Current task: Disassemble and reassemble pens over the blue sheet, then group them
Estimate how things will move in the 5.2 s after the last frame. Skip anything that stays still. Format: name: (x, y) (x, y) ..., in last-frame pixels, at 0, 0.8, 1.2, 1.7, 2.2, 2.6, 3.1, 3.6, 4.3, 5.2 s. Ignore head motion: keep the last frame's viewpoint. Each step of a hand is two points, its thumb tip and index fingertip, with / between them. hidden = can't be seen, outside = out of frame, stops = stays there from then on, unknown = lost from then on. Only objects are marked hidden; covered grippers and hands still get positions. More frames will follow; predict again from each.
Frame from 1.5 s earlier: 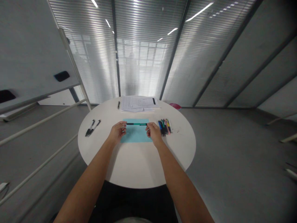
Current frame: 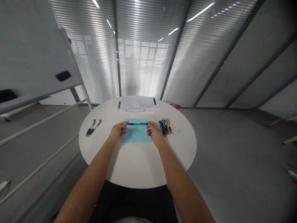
left hand: (126, 125)/(128, 122) (127, 124)/(128, 123) (128, 124)/(128, 123) (128, 123)/(128, 123) (128, 123)/(126, 126) (127, 122)/(124, 126) (126, 122)/(123, 126) (126, 122)/(124, 125) stops
right hand: (149, 125)/(148, 123) (149, 123)/(148, 123) (149, 123)/(147, 124) (149, 123)/(148, 124) (146, 124)/(147, 124) (144, 126)/(145, 125) (145, 128)/(144, 127) (147, 123)/(146, 126) (145, 125)/(145, 125) (143, 128)/(144, 125)

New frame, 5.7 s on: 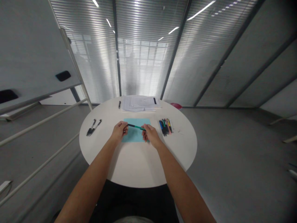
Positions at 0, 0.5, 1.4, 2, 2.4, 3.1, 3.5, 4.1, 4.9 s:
green and black pen barrel: (138, 128) (138, 128) (143, 124) (142, 124) (142, 125) (140, 126) (140, 126) (143, 124) (159, 119)
small silver pen tip: (127, 125) (128, 125) (126, 126) (129, 130) hidden hidden hidden (129, 130) (129, 130)
black pen grip sleeve: (131, 125) (132, 126) (137, 122) (137, 122) (137, 123) (133, 125) (134, 125) (137, 123) (159, 113)
left hand: (128, 123)/(126, 125) (128, 123)/(126, 125) (129, 127)/(127, 124) (130, 131)/(131, 130) (130, 129)/(130, 124) (130, 124)/(129, 125) (129, 124)/(129, 125) (126, 122)/(126, 123) (121, 120)/(121, 121)
right hand: (143, 126)/(143, 126) (142, 126)/(143, 126) (147, 125)/(149, 123) (147, 125)/(149, 123) (147, 125)/(148, 123) (145, 126)/(147, 123) (146, 125)/(147, 123) (149, 124)/(150, 122) (159, 122)/(159, 122)

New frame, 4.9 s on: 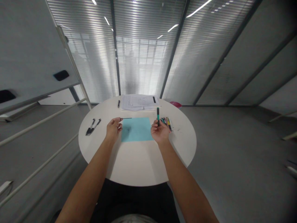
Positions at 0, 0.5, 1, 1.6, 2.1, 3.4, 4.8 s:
green and black pen barrel: (158, 117) (153, 116) (146, 123) (148, 126) (146, 121) (142, 123) (137, 124)
thin ink refill: (126, 118) (129, 121) (129, 123) (128, 124) (128, 125) (133, 126) hidden
black pen grip sleeve: (158, 111) (151, 109) (141, 121) (145, 128) (143, 124) (137, 123) (134, 128)
left hand: (120, 119)/(120, 119) (124, 120)/(124, 121) (126, 122)/(125, 123) (124, 122)/(125, 124) (126, 123)/(125, 124) (128, 126)/(128, 126) (134, 132)/(132, 129)
right hand: (159, 121)/(159, 121) (154, 121)/(155, 119) (149, 126)/(147, 124) (153, 124)/(149, 123) (149, 120)/(146, 120) (141, 126)/(143, 123) (137, 122)/(138, 112)

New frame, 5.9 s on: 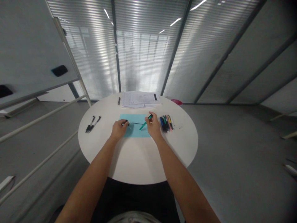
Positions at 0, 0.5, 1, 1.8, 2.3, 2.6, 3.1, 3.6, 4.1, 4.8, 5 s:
green and black pen barrel: (145, 123) (144, 122) (141, 125) (139, 130) (139, 130) (138, 129) (140, 124) (138, 123) (137, 125) stops
black pen grip sleeve: (125, 123) (123, 125) (121, 124) (119, 125) (118, 125) (119, 123) (120, 119) (127, 120) (128, 122) (134, 126) (134, 125)
left hand: (128, 123)/(128, 123) (125, 126)/(124, 125) (123, 124)/(121, 122) (115, 125)/(116, 123) (116, 124)/(116, 123) (117, 123)/(117, 123) (121, 121)/(121, 120) (126, 119)/(129, 121) (127, 120)/(129, 122) (132, 124)/(131, 126) (133, 125)/(133, 123)
right hand: (147, 118)/(149, 113) (146, 120)/(150, 119) (142, 124)/(145, 124) (151, 124)/(149, 122) (150, 124)/(149, 122) (142, 130)/(141, 128) (142, 126)/(141, 124) (139, 126)/(137, 122) (138, 129)/(136, 124) stops

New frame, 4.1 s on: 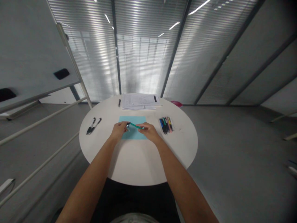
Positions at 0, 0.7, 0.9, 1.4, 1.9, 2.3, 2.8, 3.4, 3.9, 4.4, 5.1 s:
black pen grip sleeve: (129, 123) (134, 128) (135, 127) (139, 123) (139, 127) (139, 128) (140, 125) (138, 126) stops
left hand: (128, 122)/(130, 123) (133, 125)/(132, 127) (133, 126)/(133, 125) (123, 128)/(125, 126) (131, 130)/(128, 130) (130, 129)/(129, 130) (134, 126)/(134, 126) (135, 127)/(134, 126) (135, 127)/(135, 126) (134, 126)/(132, 125) (133, 125)/(133, 124)
right hand: (139, 130)/(136, 126) (138, 129)/(136, 127) (138, 129)/(136, 126) (146, 129)/(144, 125) (146, 131)/(144, 128) (145, 131)/(144, 128) (145, 129)/(143, 126) (144, 129)/(141, 127) (144, 129)/(141, 127) (143, 130)/(140, 127) (140, 130)/(138, 129)

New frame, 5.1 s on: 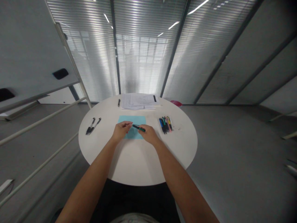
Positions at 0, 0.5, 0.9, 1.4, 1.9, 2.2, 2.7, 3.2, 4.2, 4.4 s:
green and black pen barrel: (139, 128) (140, 126) (145, 122) (143, 124) (142, 124) (141, 124) (141, 124) (144, 123) (143, 126) (144, 126)
black pen grip sleeve: (135, 126) (136, 124) (143, 118) (145, 119) (140, 122) (138, 122) (138, 122) (141, 120) (141, 125) (142, 124)
left hand: (132, 125)/(132, 124) (133, 125)/(133, 122) (126, 122)/(127, 121) (126, 123)/(128, 121) (135, 129)/(137, 119) (134, 128)/(133, 116) (134, 130)/(134, 120) (121, 124)/(122, 120) (123, 125)/(125, 125) (123, 125)/(125, 125)
right hand: (139, 130)/(137, 129) (138, 128)/(137, 127) (142, 123)/(142, 122) (142, 123)/(141, 121) (140, 126)/(138, 124) (140, 126)/(138, 124) (140, 127)/(137, 124) (142, 125)/(141, 123) (144, 128)/(144, 126) (144, 128)/(145, 127)

